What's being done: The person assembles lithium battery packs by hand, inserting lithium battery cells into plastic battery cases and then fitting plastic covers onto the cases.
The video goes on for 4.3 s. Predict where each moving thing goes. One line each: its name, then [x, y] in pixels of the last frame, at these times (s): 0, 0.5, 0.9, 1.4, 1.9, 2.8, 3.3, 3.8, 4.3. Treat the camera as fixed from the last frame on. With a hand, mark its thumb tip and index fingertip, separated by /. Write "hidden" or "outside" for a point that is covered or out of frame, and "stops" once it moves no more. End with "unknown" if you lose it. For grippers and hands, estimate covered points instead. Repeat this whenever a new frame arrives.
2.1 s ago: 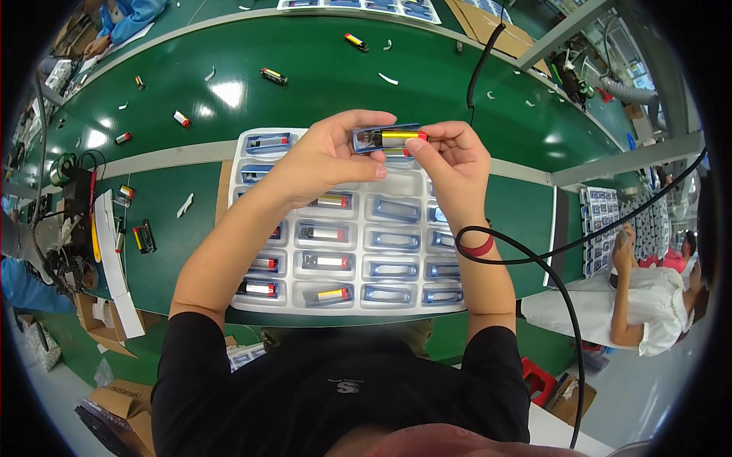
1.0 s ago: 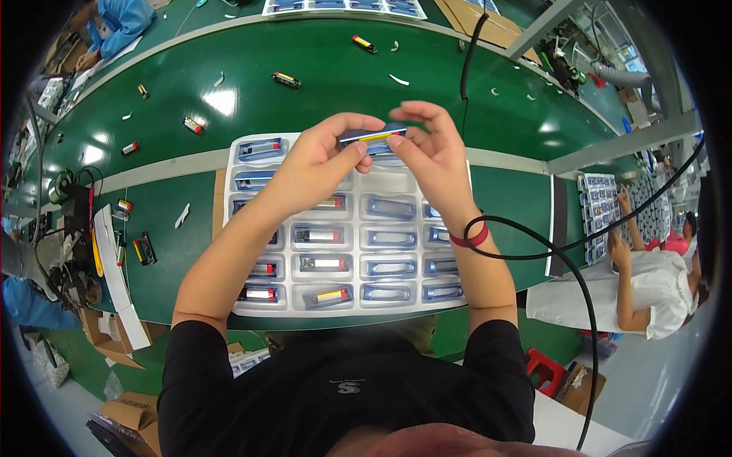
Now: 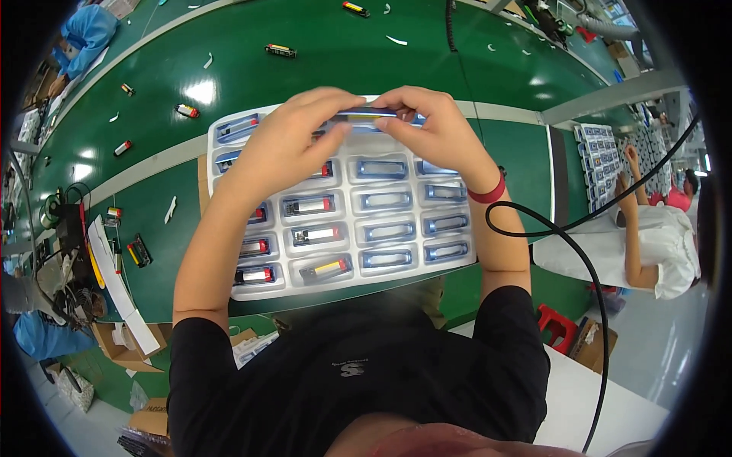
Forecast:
blue plastic battery case: [366, 114] [363, 140] [370, 138] stops
blue plastic battery case: [381, 168] [381, 168] [379, 170] [338, 89] [338, 94] [309, 109] [318, 107] [315, 111] [338, 107]
red-tipped lithium battery cell: [366, 115] [365, 140] [371, 138] stops
red-tipped lithium battery cell: [280, 51] [280, 51] [294, 45] [410, 64] [382, 77] [354, 99] [360, 98] [353, 105] [343, 105]
left hand: [345, 132]/[356, 113] [357, 190]/[371, 179] [365, 175]/[367, 167] [318, 82]/[345, 74] [334, 96]/[354, 82] [344, 109]/[351, 93] [341, 114]/[348, 92] [334, 108]/[347, 95] [343, 131]/[355, 87]
right hand: [385, 121]/[379, 110] [366, 93]/[366, 87] [301, 48]/[297, 32] [432, 62]/[424, 46] [398, 85]/[388, 74] [379, 101]/[373, 88] [378, 102]/[374, 88] [376, 108]/[370, 94] [382, 117]/[376, 100]

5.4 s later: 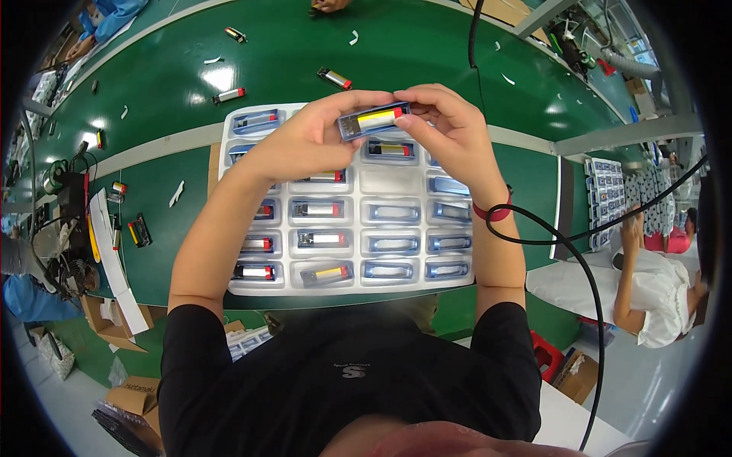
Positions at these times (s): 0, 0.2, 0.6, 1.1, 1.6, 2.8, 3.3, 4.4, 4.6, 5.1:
blue plastic battery case: [374, 120] [374, 122] [367, 138] [356, 143] [343, 113] [355, 95] [354, 99] [371, 113] [373, 115] [371, 106]
red-tipped lithium battery cell: [376, 119] [376, 121] [370, 138] [356, 143] [374, 111] [391, 110] [388, 113] [379, 112] [375, 115] [374, 107]
left hand: [354, 146]/[388, 96] [352, 153]/[391, 101] [358, 161]/[386, 121] [342, 164]/[379, 135] [342, 138]/[372, 97] [362, 124]/[371, 101] [350, 118]/[369, 94] [367, 132]/[381, 97] [372, 137]/[386, 103] [367, 118]/[381, 93]
right hand: [399, 122]/[396, 95] [400, 124]/[401, 96] [397, 145]/[392, 129] [391, 152]/[379, 142] [407, 121]/[394, 112] [410, 109]/[410, 89] [410, 120]/[412, 107] [403, 117]/[402, 104] [397, 119]/[396, 106] [400, 113]/[397, 102]

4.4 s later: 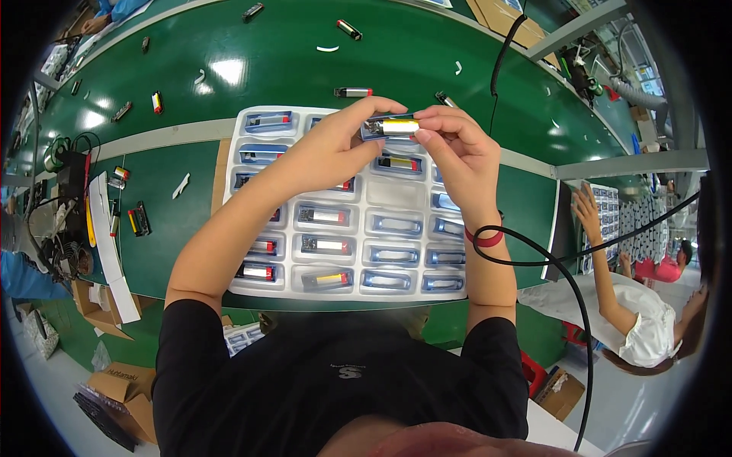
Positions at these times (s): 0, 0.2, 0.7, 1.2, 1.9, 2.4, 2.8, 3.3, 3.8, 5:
blue plastic battery case: [388, 127] [389, 130] [388, 121] [392, 121] [412, 160] [443, 180] [422, 184] [399, 191] [404, 192] [404, 192]
blue plastic battery case: [395, 225] [395, 225] [395, 225] [395, 225] [395, 225] [395, 225] [395, 225] [395, 225] [401, 219] [402, 170]
red-tipped lithium battery cell: [396, 128] [391, 129] [391, 122] [390, 127] hidden hidden hidden [399, 191] stops
red-tipped lithium battery cell: [447, 102] [447, 102] [447, 102] [447, 102] [447, 102] [447, 102] [447, 102] [505, 122] [515, 121] [476, 203]
left hand: [382, 146]/[399, 112] [386, 151]/[403, 118] [383, 132]/[398, 108] [383, 137]/[401, 112] [391, 168]/[416, 146] [421, 183]/[446, 164] [400, 185]/[423, 174] [384, 190]/[390, 184] [383, 233]/[391, 226] [406, 181]/[419, 160]
right hand: [418, 135]/[419, 122] [412, 136]/[413, 123] [416, 131]/[414, 120] [398, 136]/[402, 121] [423, 173]/[422, 149] [449, 188]/[452, 166] [430, 192]/[427, 171] [498, 122]/[503, 113] [495, 113]/[489, 91] [455, 196]/[454, 177]

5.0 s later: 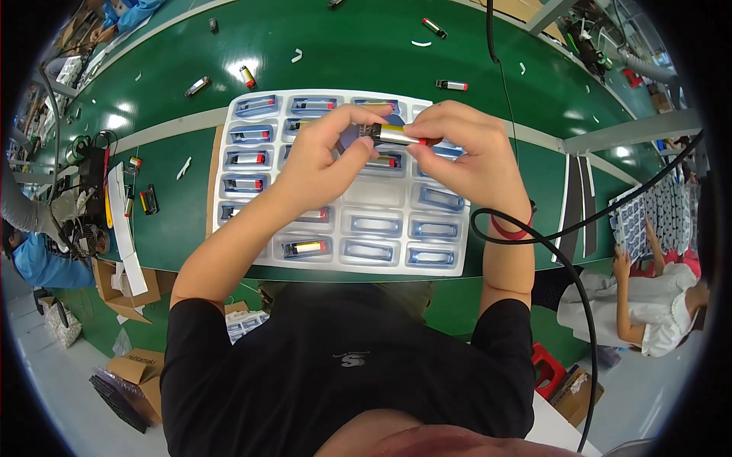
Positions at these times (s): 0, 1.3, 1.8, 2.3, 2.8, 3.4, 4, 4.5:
blue plastic battery case: [364, 131] [376, 131] [379, 140] [386, 181] [378, 192] stops
blue plastic battery case: [374, 225] [374, 225] [374, 225] [374, 225] [374, 225] [374, 225] [380, 225] [361, 132]
red-tipped lithium battery cell: [396, 135] [379, 130] [384, 157] [387, 179] [379, 192] stops
red-tipped lithium battery cell: [452, 85] [452, 85] [452, 85] [452, 85] [445, 94] [396, 162] [420, 106] [405, 124]
left hand: [368, 142]/[381, 121] [366, 137]/[385, 118] [359, 149]/[375, 125] [373, 184]/[381, 169] [365, 189]/[375, 182] [373, 164]/[373, 148] [364, 233]/[369, 225] [338, 106]/[365, 111]
right hand: [417, 152]/[411, 131] [403, 132]/[396, 107] [406, 146]/[391, 125] [492, 94]/[488, 77] [449, 98]/[448, 91] [400, 164]/[395, 154] [427, 111]/[420, 98] [429, 137]/[426, 117]

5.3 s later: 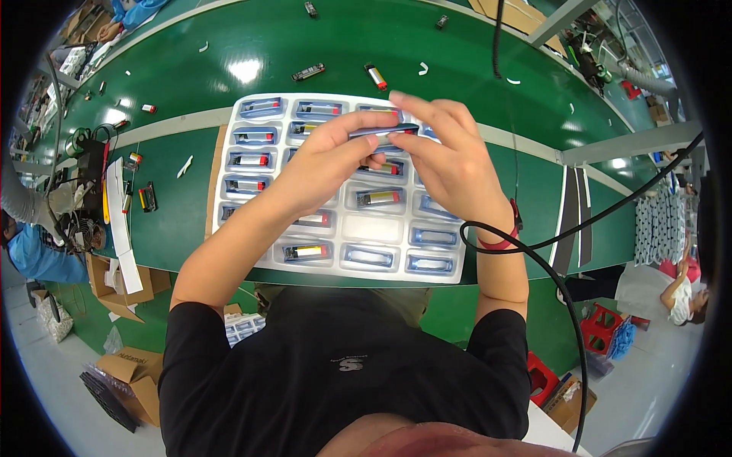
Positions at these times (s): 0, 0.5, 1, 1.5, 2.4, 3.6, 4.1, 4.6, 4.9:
blue plastic battery case: [383, 134] [379, 133] [378, 199] [376, 225] [381, 220] stops
blue plastic battery case: [368, 257] [368, 257] [368, 257] [368, 257] [368, 257] [374, 141] [370, 136] [365, 135] [368, 119]
red-tipped lithium battery cell: [389, 133] [384, 170] [380, 200] [379, 224] stops
red-tipped lithium battery cell: [375, 77] [375, 77] [375, 77] [406, 84] [452, 151] [369, 139] hidden hidden hidden
left hand: [376, 139]/[394, 125] [361, 146]/[374, 122] [358, 195]/[370, 181] [363, 229]/[373, 215] [364, 234]/[376, 232] [357, 111]/[394, 122] [346, 147]/[363, 124] [351, 148]/[367, 124] [355, 128]/[367, 109]
right hand: [415, 145]/[402, 132] [403, 148]/[399, 124] [411, 114]/[410, 104] [410, 92]/[407, 84] [441, 136]/[437, 115] [407, 153]/[399, 140] [399, 149]/[389, 120] [393, 146]/[385, 129] [389, 132]/[387, 110]

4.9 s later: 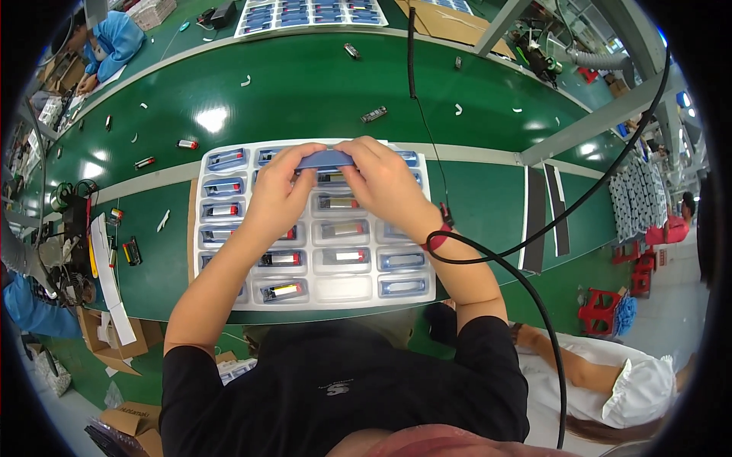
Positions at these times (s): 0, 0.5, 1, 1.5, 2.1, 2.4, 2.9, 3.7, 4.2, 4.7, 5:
blue plastic battery case: [324, 160] [348, 290] [328, 180] [328, 166] [335, 200] [329, 201] [339, 263] [344, 287] stops
blue plastic battery case: [404, 159] [404, 159] [404, 159] [404, 159] [404, 159] [404, 159] [404, 159] [404, 158] [397, 126] [347, 122] [352, 121]
red-tipped lithium battery cell: hidden hidden [328, 179] [328, 166] [335, 193] [331, 189] [339, 264] [344, 287] stops
red-tipped lithium battery cell: [374, 114] [382, 118] [383, 119] [395, 141] [393, 243] [388, 244] [417, 152] [430, 94] [410, 102] [381, 126] [377, 135]
left hand: [312, 170]/[321, 150] [336, 296]/[345, 282] [310, 194]/[320, 178] [294, 172]/[315, 150] [314, 207]/[294, 151] [307, 202]/[309, 167] [314, 265]/[321, 253] [383, 161]/[385, 153] [380, 135]/[383, 126] [351, 142]/[356, 126] [349, 142]/[354, 127]
right hand: [344, 169]/[339, 149] [388, 127]/[380, 106] [361, 138]/[369, 125] [349, 160]/[376, 151] [357, 201]/[384, 216] [355, 205]/[377, 224] [393, 183]/[404, 162] [439, 103]/[430, 84] [421, 112]/[420, 93] [390, 136]/[390, 122] [387, 143]/[385, 131]

